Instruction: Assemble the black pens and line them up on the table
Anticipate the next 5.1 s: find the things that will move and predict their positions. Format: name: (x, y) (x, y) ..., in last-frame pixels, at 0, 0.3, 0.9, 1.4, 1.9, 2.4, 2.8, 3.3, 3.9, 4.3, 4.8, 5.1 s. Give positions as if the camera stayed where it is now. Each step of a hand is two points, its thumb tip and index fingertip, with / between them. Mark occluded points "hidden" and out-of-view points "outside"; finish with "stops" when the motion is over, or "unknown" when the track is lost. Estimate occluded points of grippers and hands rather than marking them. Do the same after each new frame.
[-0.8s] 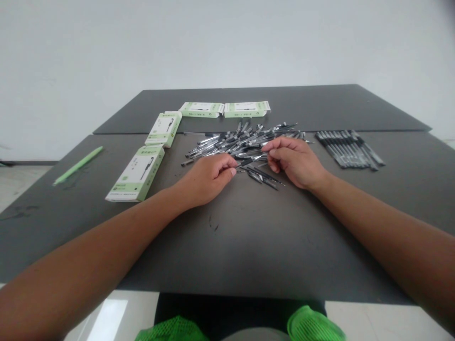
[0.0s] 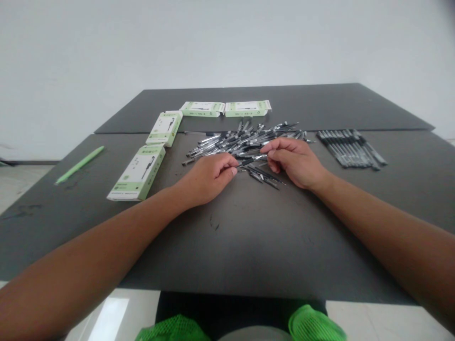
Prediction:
right hand: (267, 156)/(263, 154) (265, 156)/(262, 155) (264, 157)/(260, 156) (263, 158)/(260, 157) (262, 158)/(259, 157) (262, 158)/(258, 158) (261, 159)/(257, 159) (259, 160)/(255, 160) (258, 164)/(255, 155) (257, 163)/(255, 157) (256, 160)/(255, 162) (256, 157)/(261, 168)

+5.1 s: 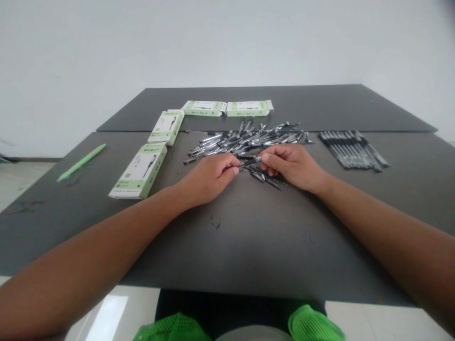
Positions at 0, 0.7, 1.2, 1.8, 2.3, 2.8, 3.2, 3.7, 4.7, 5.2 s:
right hand: (259, 157)/(263, 168) (260, 158)/(258, 158) (260, 157)/(260, 162) (261, 153)/(264, 169) (260, 155)/(263, 169) (258, 158)/(264, 167) (260, 154)/(269, 173) stops

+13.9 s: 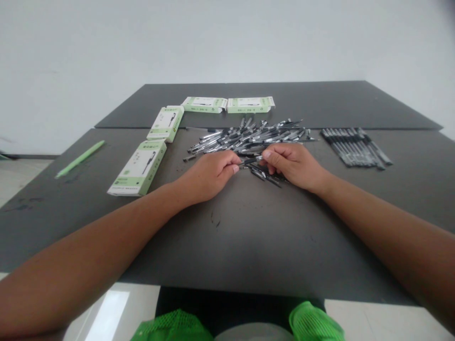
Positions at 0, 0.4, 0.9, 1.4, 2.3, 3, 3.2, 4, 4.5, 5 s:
black pen with clear barrel: (250, 160) (250, 160) (250, 160) (250, 159) (254, 155) (317, 125) (332, 127) (334, 140) hidden hidden
right hand: (261, 152)/(269, 170) (260, 152)/(266, 169) (260, 152)/(268, 170) (259, 152)/(264, 168) (259, 154)/(261, 158) (320, 105)/(334, 109) (331, 107)/(334, 109) (323, 132)/(327, 134) stops

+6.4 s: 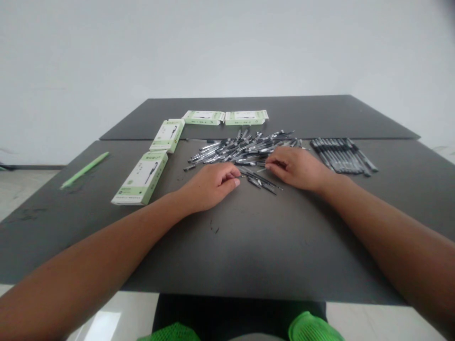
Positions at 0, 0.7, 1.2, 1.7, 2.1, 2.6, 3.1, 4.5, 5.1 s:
clear pen barrel: hidden hidden hidden hidden hidden hidden (209, 156) (227, 165) (230, 168)
left hand: (239, 182)/(239, 179) (235, 175)/(236, 174) (214, 152)/(217, 149) (209, 152)/(211, 148) (210, 163)/(214, 159) (210, 162)/(214, 159) (206, 157)/(214, 154) (230, 167)/(230, 170) (232, 170)/(231, 172)
right hand: (269, 165)/(267, 169) (266, 173)/(266, 177) (267, 174)/(266, 176) (267, 174)/(266, 176) (266, 174)/(266, 176) (267, 174)/(266, 177) (267, 174)/(266, 177) (275, 185)/(270, 181) (280, 182)/(272, 179)

